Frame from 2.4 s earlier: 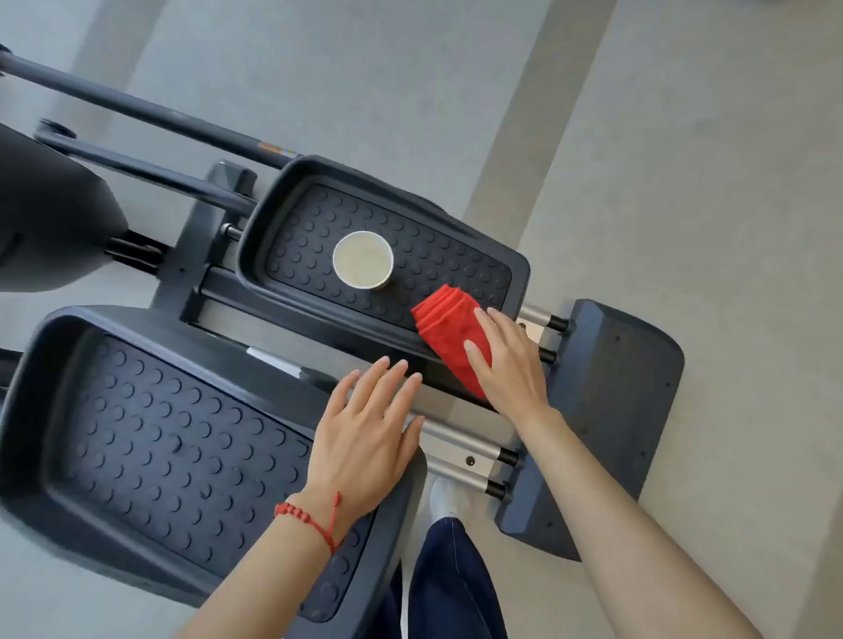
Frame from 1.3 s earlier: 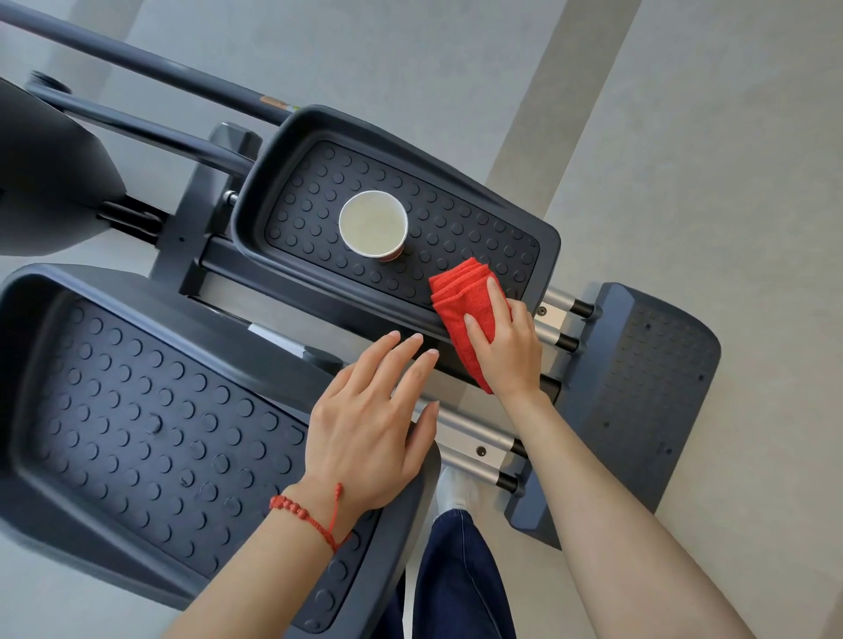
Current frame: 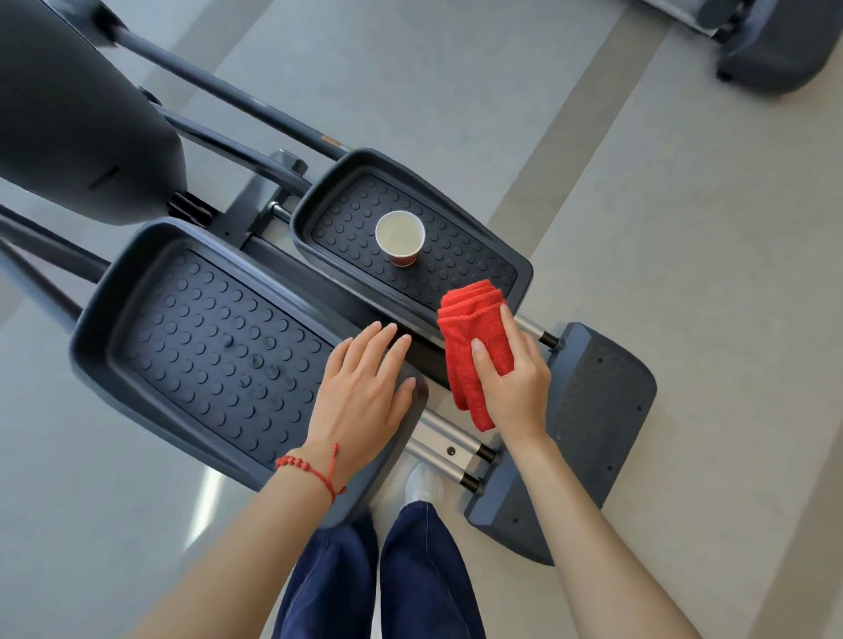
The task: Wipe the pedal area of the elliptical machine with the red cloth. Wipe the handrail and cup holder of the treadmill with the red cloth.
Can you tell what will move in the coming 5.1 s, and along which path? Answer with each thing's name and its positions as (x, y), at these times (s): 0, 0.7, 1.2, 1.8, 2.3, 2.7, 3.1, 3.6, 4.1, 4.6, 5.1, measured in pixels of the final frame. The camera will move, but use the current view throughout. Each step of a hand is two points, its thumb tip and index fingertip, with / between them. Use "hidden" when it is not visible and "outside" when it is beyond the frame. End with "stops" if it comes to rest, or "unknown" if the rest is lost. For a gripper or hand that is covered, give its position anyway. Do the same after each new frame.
folded red cloth: (474, 348) (337, 495) outside hidden hidden hidden hidden hidden hidden hidden hidden
left hand: (407, 374)/(399, 341) (160, 558)/(125, 491) outside unknown
right hand: (476, 340)/(503, 304) (329, 494)/(375, 416) outside unknown

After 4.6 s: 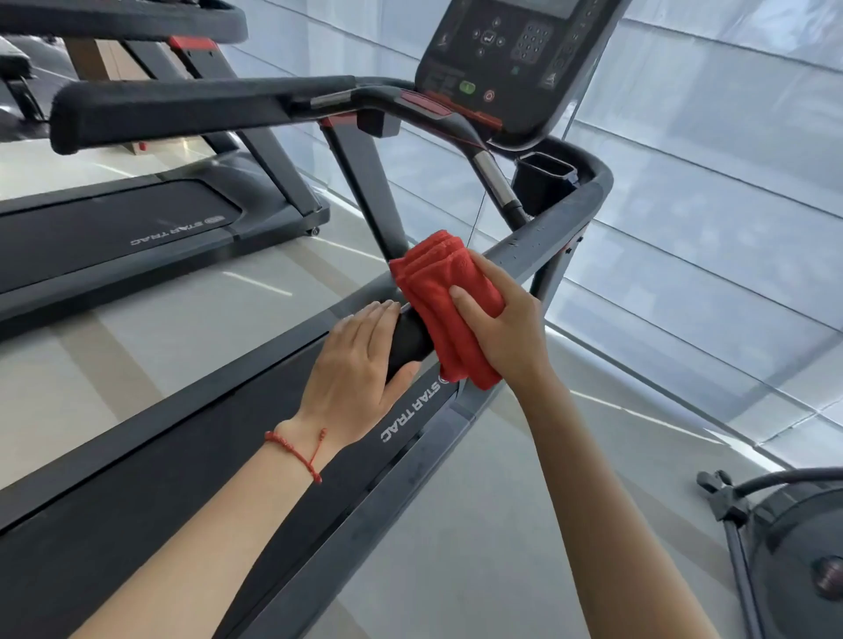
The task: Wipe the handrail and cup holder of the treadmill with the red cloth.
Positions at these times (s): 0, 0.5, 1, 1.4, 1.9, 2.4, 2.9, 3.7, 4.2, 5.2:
folded red cloth: (448, 304) (448, 303) (459, 294) (492, 268) (495, 261) (487, 264) (502, 257) (519, 246) (529, 238) (538, 231)
left hand: (418, 348)/(387, 314) (416, 347)/(394, 309) (425, 337)/(408, 301) (440, 323)/(419, 289) (448, 311)/(426, 281) (448, 310)/(428, 282) (473, 308)/(459, 280) (479, 303)/(464, 278) (507, 278)/(490, 257) (514, 268)/(503, 253)
right hand: (454, 287)/(465, 249) (437, 296)/(461, 257) (449, 285)/(468, 246) (484, 253)/(498, 226) (488, 248)/(494, 219) (485, 256)/(487, 224) (500, 249)/(500, 219) (512, 243)/(506, 216) (524, 238)/(518, 210) (535, 228)/(531, 205)

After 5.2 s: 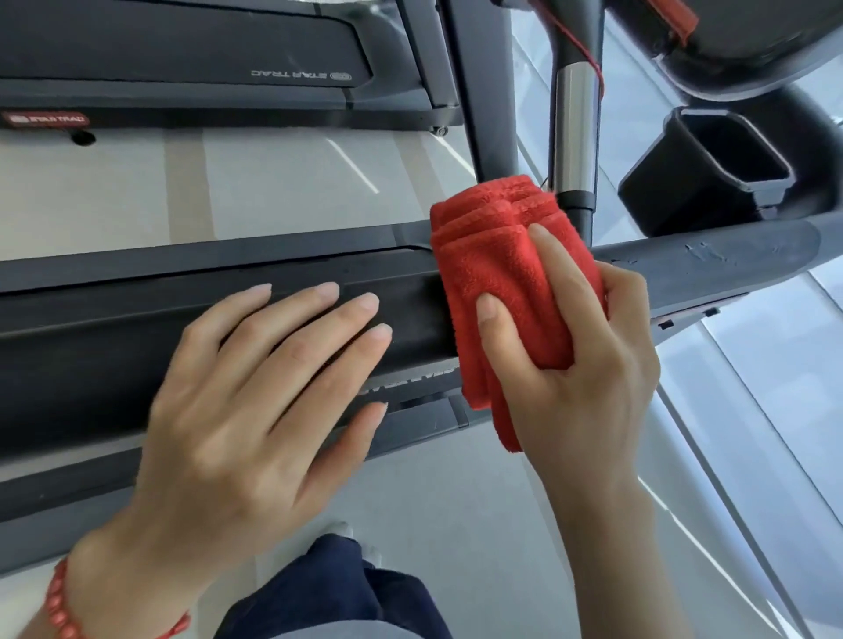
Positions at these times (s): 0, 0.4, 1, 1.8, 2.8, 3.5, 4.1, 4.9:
folded red cloth: (511, 296) (546, 292) (599, 278) (697, 263) (752, 256) (803, 245) (837, 238) (842, 149)
left hand: (364, 364)/(369, 314) (462, 352)/(463, 299) (477, 334)/(472, 292) (571, 315)/(572, 274) (652, 294)/(657, 256) (734, 286)/(718, 247) (752, 265)/(724, 238) (750, 230)/(715, 211)
right hand: (497, 291)/(538, 226) (524, 289)/(572, 228) (590, 275)/(622, 218) (678, 261)/(714, 207) (748, 256)/(777, 205) (802, 237)/(832, 196) (805, 249)/(838, 190) (827, 170)/(835, 87)

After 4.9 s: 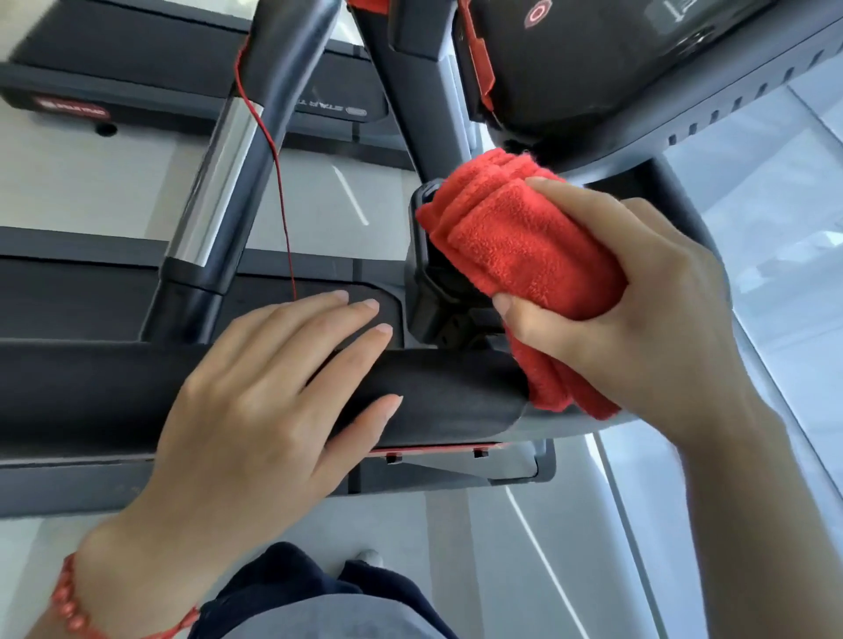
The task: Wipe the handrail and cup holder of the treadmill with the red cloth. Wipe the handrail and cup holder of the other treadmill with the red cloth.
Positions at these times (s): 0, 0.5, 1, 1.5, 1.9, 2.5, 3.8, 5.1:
folded red cloth: (529, 270) (489, 268) (487, 280) (553, 298) (579, 297) (557, 251) outside outside
left hand: (383, 363)/(368, 323) (386, 364)/(366, 330) (389, 367)/(371, 335) (401, 392)/(395, 328) unknown
right hand: (497, 297)/(523, 175) (461, 287)/(455, 202) (457, 284)/(452, 216) (524, 305)/(519, 238) (557, 312)/(549, 237) (534, 255)/(535, 198) outside/(316, 574) outside

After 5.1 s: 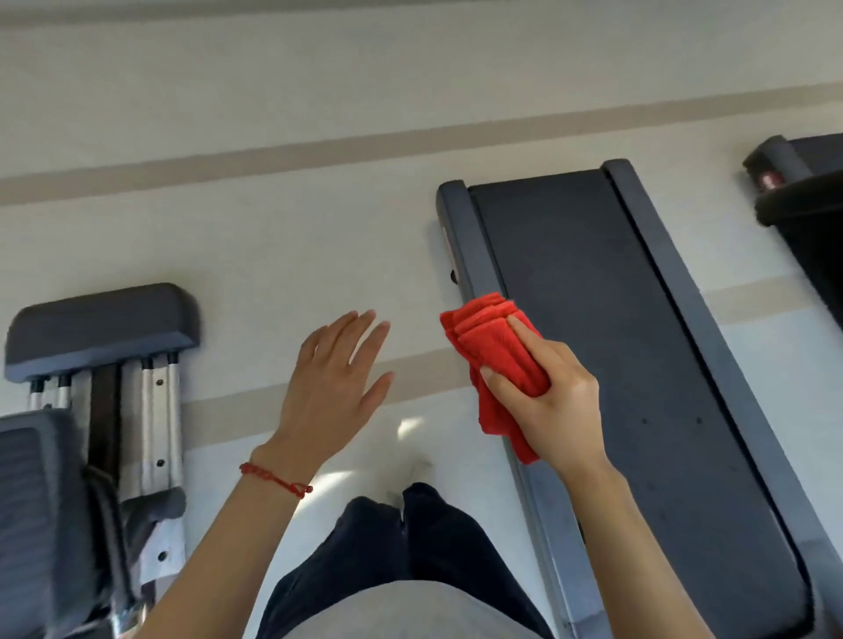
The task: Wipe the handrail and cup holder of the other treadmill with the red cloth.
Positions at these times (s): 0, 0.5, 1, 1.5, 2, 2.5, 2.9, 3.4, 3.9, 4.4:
folded red cloth: (499, 369) (379, 230) (308, 111) (316, 7) outside outside outside outside outside outside
left hand: (388, 366)/(376, 331) (274, 245)/(266, 228) (187, 126)/(182, 127) outside/(207, 23) outside outside outside outside outside outside
right hand: (486, 369)/(505, 315) (365, 231)/(382, 188) (293, 107)/(316, 76) (306, 2)/outside outside outside outside outside outside outside

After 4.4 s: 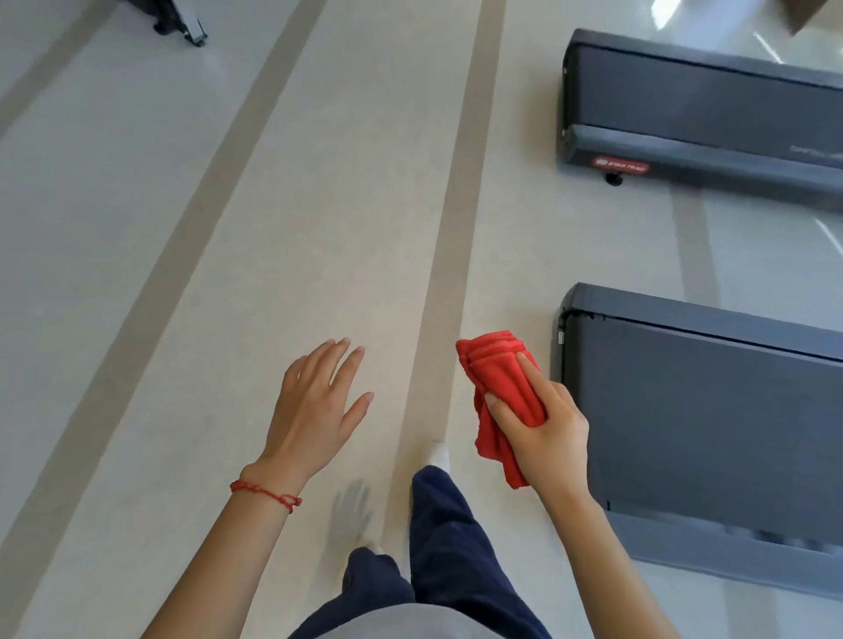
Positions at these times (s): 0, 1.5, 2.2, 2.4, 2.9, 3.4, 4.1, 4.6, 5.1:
folded red cloth: (503, 399) (572, 52) outside outside (724, 3) (833, 30) outside outside outside
left hand: (370, 378)/(354, 362) (494, 31)/(485, 28) outside outside outside outside/(815, 2) outside outside outside
right hand: (490, 396)/(517, 350) (567, 45)/(590, 33) outside outside outside/(757, 3) (834, 21)/outside outside outside outside

